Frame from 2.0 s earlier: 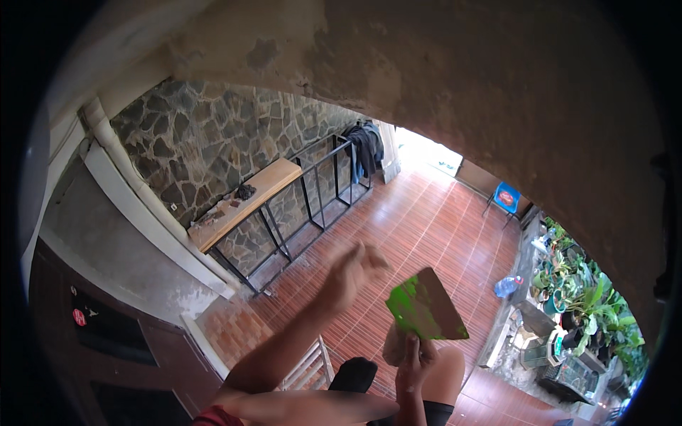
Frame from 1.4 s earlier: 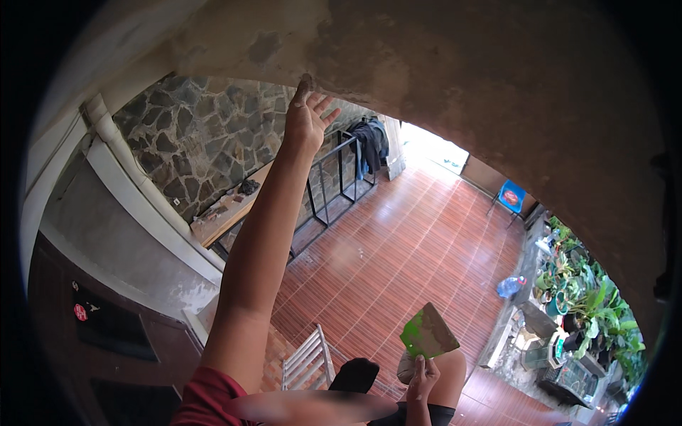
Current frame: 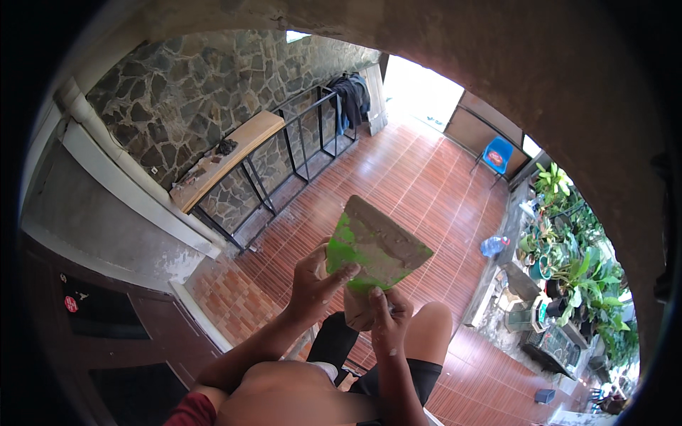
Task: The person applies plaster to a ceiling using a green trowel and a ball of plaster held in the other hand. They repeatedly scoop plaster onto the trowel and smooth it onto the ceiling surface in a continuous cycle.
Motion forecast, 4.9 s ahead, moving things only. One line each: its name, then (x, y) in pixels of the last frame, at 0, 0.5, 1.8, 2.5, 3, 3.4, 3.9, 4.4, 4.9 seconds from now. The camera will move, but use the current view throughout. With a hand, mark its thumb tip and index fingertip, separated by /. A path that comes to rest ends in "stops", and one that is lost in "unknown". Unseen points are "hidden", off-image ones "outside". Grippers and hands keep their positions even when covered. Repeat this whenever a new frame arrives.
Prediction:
green plastic trowel: (373, 247) (310, 232) (367, 298) (368, 309) (369, 314) (370, 319) (372, 321) (375, 327) (368, 302)
gray bag of plaster: (360, 310) (386, 324) (445, 290) (446, 303) (447, 313) (455, 300) (448, 301) (461, 305) (448, 334)
left hand: (352, 270)/(352, 254) (290, 237)/(293, 224) (353, 289)/(360, 284) (352, 296)/(363, 287) (354, 296)/(363, 291) (351, 301)/(364, 292) (352, 303)/(369, 293) (353, 305)/(373, 295) (339, 286)/(358, 276)
right hand: (377, 290)/(369, 287) (383, 330)/(393, 289) (436, 307)/(418, 279) (425, 313)/(427, 293) (430, 321)/(430, 298) (437, 298)/(436, 277) (429, 302)/(434, 284) (430, 307)/(440, 293) (436, 335)/(443, 310)

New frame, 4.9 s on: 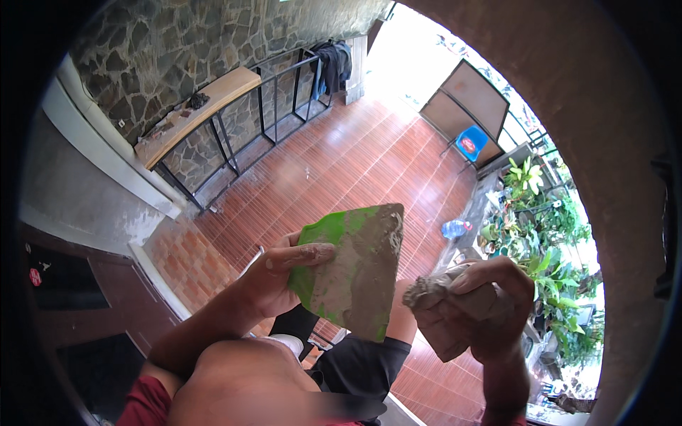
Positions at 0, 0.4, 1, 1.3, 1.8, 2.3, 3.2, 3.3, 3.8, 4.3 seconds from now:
green plastic trowel: (352, 268) (280, 134) outside outside outside outside (229, 1) outside outside (267, 10)
gray bag of plaster: (453, 309) (388, 291) (354, 309) (355, 311) (356, 310) (361, 310) (361, 312) (360, 311) (356, 312) (355, 313)
left hand: (321, 248)/(341, 239) (240, 139)/(255, 110) outside outside outside outside (206, 4)/(197, 3) outside outside (255, 13)/(251, 5)
right hand: (438, 309)/(451, 282) (395, 275)/(399, 265) (360, 298)/(358, 288) (358, 300)/(356, 292) (365, 299)/(360, 291) (361, 304)/(366, 292) (365, 303)/(367, 296) (366, 301)/(365, 294) (362, 299)/(357, 292) (352, 306)/(359, 295)

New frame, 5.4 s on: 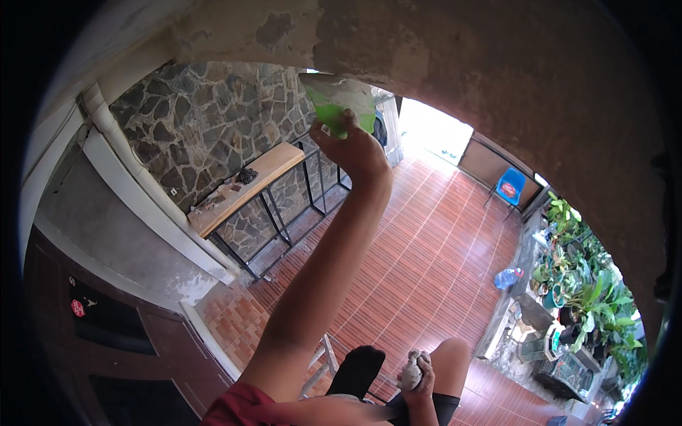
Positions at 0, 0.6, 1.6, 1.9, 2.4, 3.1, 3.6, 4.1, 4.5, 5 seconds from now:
green plastic trowel: (339, 102) (295, 111) (437, 84) (386, 46) (463, 93) (380, 45) (312, 44) (382, 61) (322, 54) (278, 25)
gray bag of plaster: (412, 371) (411, 370) (410, 370) (415, 371) (412, 373) outside outside (594, 384) (515, 353) (497, 361)
left hand: (346, 113)/(326, 113) (289, 121)/(265, 122) (427, 124)/(444, 86) (402, 76)/(393, 40) (449, 132)/(463, 102) (404, 76)/(397, 43) (326, 60)/(315, 35) (370, 90)/(372, 61) (338, 67)/(324, 44) (295, 32)/(284, 13)
right hand: (421, 361)/(419, 356) (421, 360)/(417, 354) (420, 362)/(419, 355) (426, 361)/(422, 357) (420, 362)/(418, 357) (501, 417)/(496, 415) outside (568, 365)/(560, 369) (503, 344)/(501, 330) (485, 347)/(482, 336)

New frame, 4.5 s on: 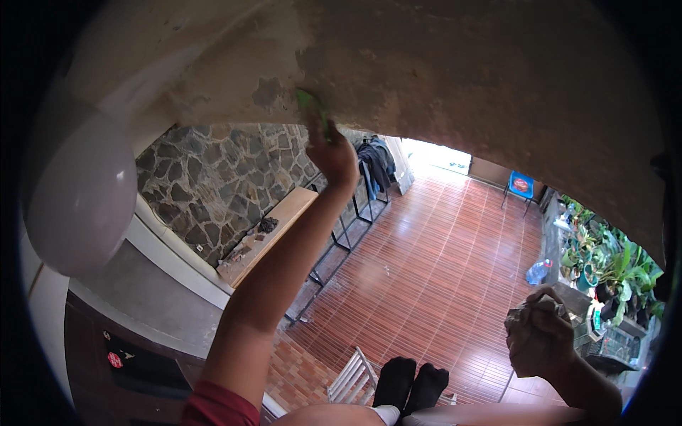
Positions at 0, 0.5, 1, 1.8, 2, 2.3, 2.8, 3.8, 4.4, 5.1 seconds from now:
green plastic trowel: (313, 111) (271, 96) (331, 109) (296, 148) (308, 142) (334, 148) (369, 168) (341, 60) (329, 63) (308, 101)
gray bag of plaster: (532, 332) (517, 344) (539, 328) (551, 327) (553, 326) (550, 326) (553, 328) (550, 323) (545, 323) (558, 317)
left hand: (329, 119)/(313, 101) (287, 101)/(273, 84) (344, 124)/(328, 103) (296, 155)/(286, 159) (311, 144)/(299, 148) (345, 157)/(325, 157) (372, 180)/(349, 179) (360, 88)/(349, 64) (354, 79)/(335, 56) (324, 114)/(307, 91)
right hand: (518, 326)/(514, 315) (503, 333)/(499, 324) (544, 308)/(535, 288) (563, 292)/(553, 289) (565, 287)/(551, 288) (565, 286)/(547, 291) (564, 290)/(548, 289) (558, 286)/(552, 290) (552, 289)/(547, 282) (568, 288)/(561, 271)

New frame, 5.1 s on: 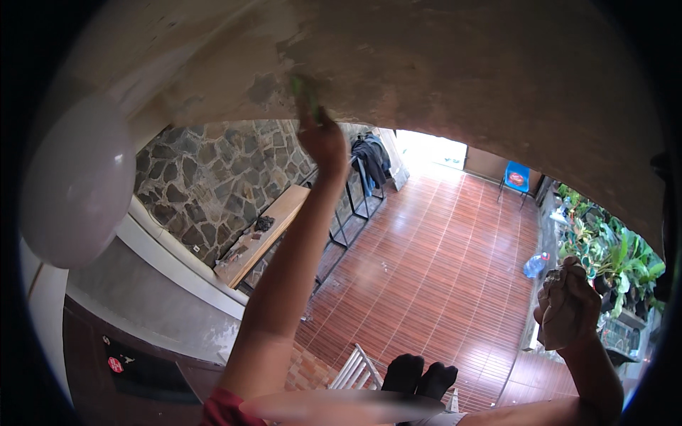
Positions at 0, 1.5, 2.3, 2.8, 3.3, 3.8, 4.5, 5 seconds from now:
green plastic trowel: (305, 96) (277, 116) (327, 138) (359, 103) (294, 123) (416, 110) (288, 97) (432, 94)
gray bag of plaster: (561, 306) (575, 308) (575, 313) (573, 309) (577, 309) (572, 311) (573, 308) (566, 313)
left hand: (321, 108)/(304, 85) (288, 113)/(274, 100) (337, 135)/(320, 111) (377, 130)/(366, 100) (309, 126)/(295, 107) (435, 144)/(436, 110) (298, 101)/(282, 84) (425, 138)/(425, 104)
right hand: (570, 276)/(562, 260) (585, 284)/(580, 269) (581, 282)/(576, 271) (581, 267)/(562, 267) (584, 275)/(576, 263) (578, 273)/(564, 262) (584, 278)/(576, 263) (575, 275)/(561, 264)

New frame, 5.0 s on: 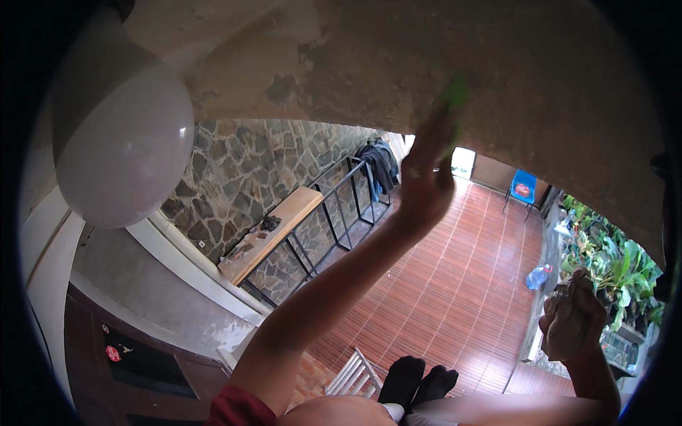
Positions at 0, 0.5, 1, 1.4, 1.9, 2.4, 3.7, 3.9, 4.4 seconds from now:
green plastic trowel: (453, 104) (330, 82) (344, 150) (229, 303) (196, 352) (263, 336) (327, 297) (332, 287) (330, 306)
gray bag of plaster: (569, 318) (568, 313) (551, 332) (556, 322) (554, 327) (589, 323) (588, 185) (537, 224) (459, 274)
left hand: (444, 146)/(446, 113) (346, 84)/(325, 70) (331, 142)/(324, 124) (203, 303)/(217, 295) (177, 359)/(184, 350) (236, 342)/(247, 334) (301, 301)/(311, 294) (306, 291)/(315, 283) (308, 312)/(314, 303)
right hand: (579, 282)/(566, 271) (577, 278)/(569, 271) (558, 297)/(548, 280) (550, 311)/(544, 278) (548, 361)/(529, 349) (599, 327)/(590, 295) (583, 204)/(593, 168) (526, 234)/(540, 205) (448, 279)/(463, 249)

